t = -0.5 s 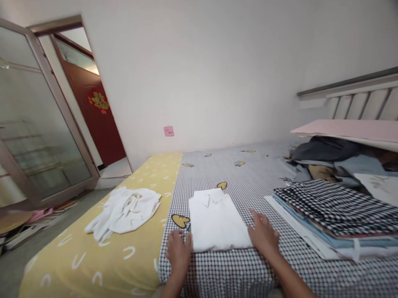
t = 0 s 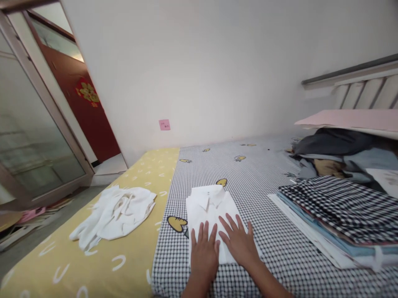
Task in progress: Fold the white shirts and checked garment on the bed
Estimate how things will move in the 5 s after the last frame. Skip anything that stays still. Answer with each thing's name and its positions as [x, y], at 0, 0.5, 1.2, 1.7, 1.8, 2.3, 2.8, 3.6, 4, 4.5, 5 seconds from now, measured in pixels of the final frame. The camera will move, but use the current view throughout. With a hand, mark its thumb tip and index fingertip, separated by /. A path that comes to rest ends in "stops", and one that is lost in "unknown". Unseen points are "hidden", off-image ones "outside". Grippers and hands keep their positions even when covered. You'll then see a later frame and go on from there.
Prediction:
left hand: [215, 244]/[217, 228] [217, 244]/[217, 227] [203, 265]/[205, 245] [180, 235]/[186, 235] [184, 219]/[186, 213] [195, 193]/[192, 193] [198, 194]/[195, 188] [186, 227]/[187, 223] [188, 258]/[187, 257] [193, 254]/[191, 259] [196, 239]/[191, 253]
right hand: [222, 235]/[220, 221] [225, 229]/[223, 214] [216, 231]/[214, 218] [216, 232]/[214, 219] [215, 232]/[214, 219] [216, 232]/[213, 218] [215, 231]/[213, 217] [215, 229]/[215, 216] [223, 232]/[220, 216] [247, 280]/[240, 270] [236, 260]/[225, 254]

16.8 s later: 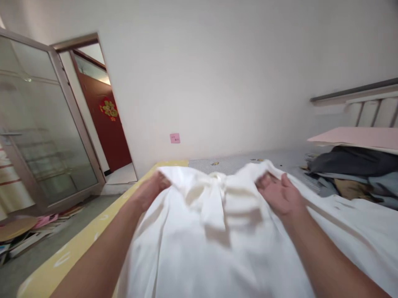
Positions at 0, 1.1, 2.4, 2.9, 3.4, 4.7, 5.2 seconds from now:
white long-sleeved blouse: [215, 232] [227, 212] [217, 253] [231, 247] [223, 242] [221, 235] [220, 234]
left hand: [162, 178]/[170, 183] [187, 218]/[183, 210] [157, 277]/[153, 268] [163, 257]/[163, 248] [167, 261]/[165, 248] [165, 201]/[160, 199] [210, 217]/[212, 210]
right hand: [278, 172]/[264, 168] [250, 250]/[248, 236] [282, 278]/[285, 281] unknown

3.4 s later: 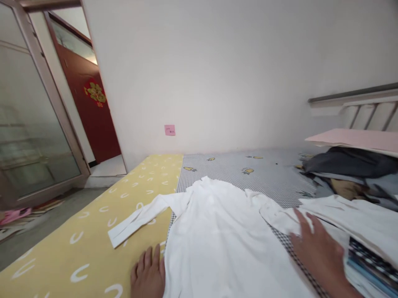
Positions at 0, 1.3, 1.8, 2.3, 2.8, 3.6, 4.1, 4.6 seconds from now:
white long-sleeved blouse: [224, 242] [217, 231] stops
left hand: [159, 262]/[157, 247] [157, 195]/[152, 194] [207, 214]/[208, 205] [197, 204]/[195, 198] [157, 257]/[155, 243] [178, 235]/[177, 220] unknown
right hand: [295, 230]/[297, 210] [235, 251]/[228, 234] [235, 251]/[228, 232] [234, 249]/[228, 233] [225, 248]/[221, 233] [274, 283]/[257, 265] [232, 212]/[231, 203] [242, 198]/[243, 193]

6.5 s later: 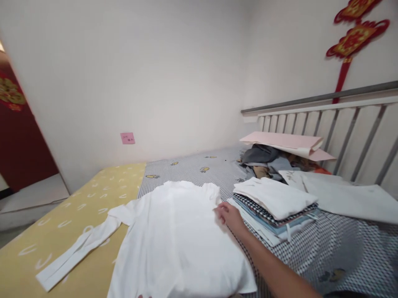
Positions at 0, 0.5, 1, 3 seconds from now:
white long-sleeved blouse: [177, 236] [174, 245] [179, 237] [167, 244]
right hand: [221, 211]/[219, 208] [239, 257]/[241, 245] [229, 249]/[224, 246] [195, 249]/[186, 260]

